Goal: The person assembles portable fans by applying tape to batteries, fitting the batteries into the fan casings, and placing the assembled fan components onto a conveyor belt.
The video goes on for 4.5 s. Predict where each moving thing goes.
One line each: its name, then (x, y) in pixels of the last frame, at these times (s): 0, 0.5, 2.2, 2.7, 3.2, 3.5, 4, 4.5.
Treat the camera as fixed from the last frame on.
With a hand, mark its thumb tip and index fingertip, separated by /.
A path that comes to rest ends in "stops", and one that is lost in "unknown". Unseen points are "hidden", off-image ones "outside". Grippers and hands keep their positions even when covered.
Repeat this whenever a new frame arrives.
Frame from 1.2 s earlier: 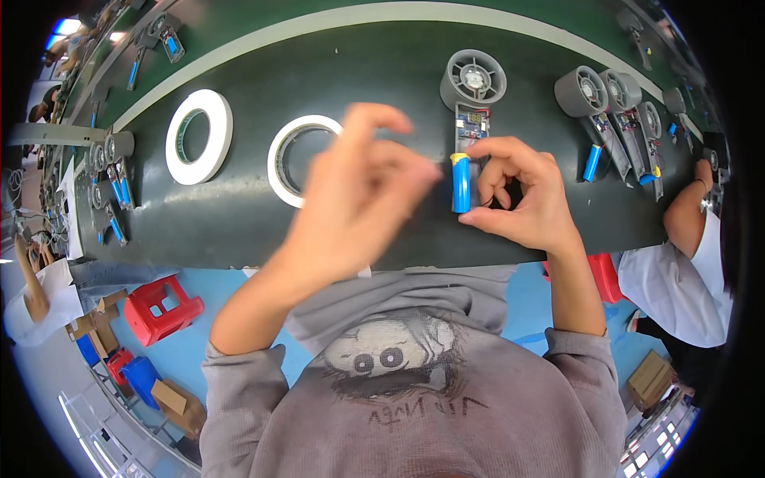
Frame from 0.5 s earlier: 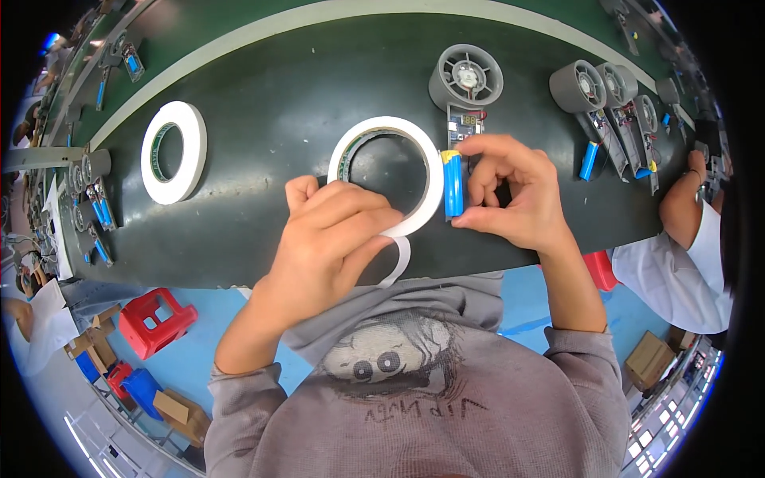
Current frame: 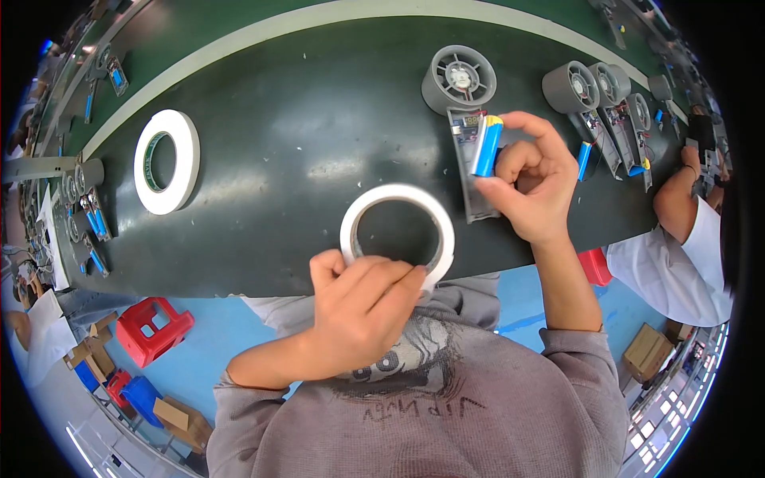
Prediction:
white tape roll with loose strip: (397, 237) (361, 194) (361, 194) (361, 194) (361, 194) (355, 166) (342, 166) (351, 162)
gray portable fan casing: (463, 105) (478, 107) outside outside stops
blue battery with yellow tip: (486, 146) (489, 189) outside outside stops
gray portable fan casing: (610, 18) (610, 18) (610, 18) (610, 18) (610, 18) (610, 18) outside outside
left hand: (401, 281)/(408, 262) (484, 106)/(474, 49) unknown
right hand: (465, 195)/(483, 128) (492, 219)/(493, 160) outside outside (421, 251)/(432, 220) (397, 272)/(408, 258) outside (558, 53)/(565, 36)

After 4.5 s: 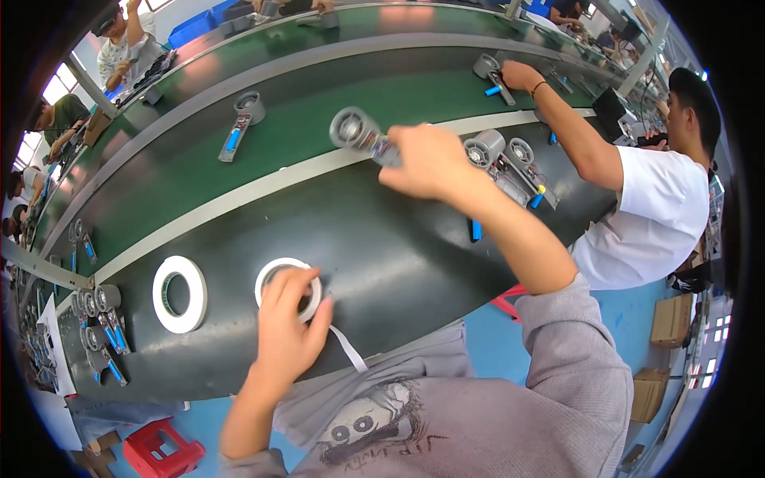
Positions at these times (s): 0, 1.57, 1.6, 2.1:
gray portable fan casing: (366, 137) (357, 229) stops
left hand: (324, 298)/(319, 275) (362, 273)/(352, 270) (362, 273)/(350, 269) (303, 331)/(306, 319)
right hand: (389, 174)/(396, 153) (372, 296)/(356, 265) (374, 296)/(355, 264) (373, 297)/(352, 258)

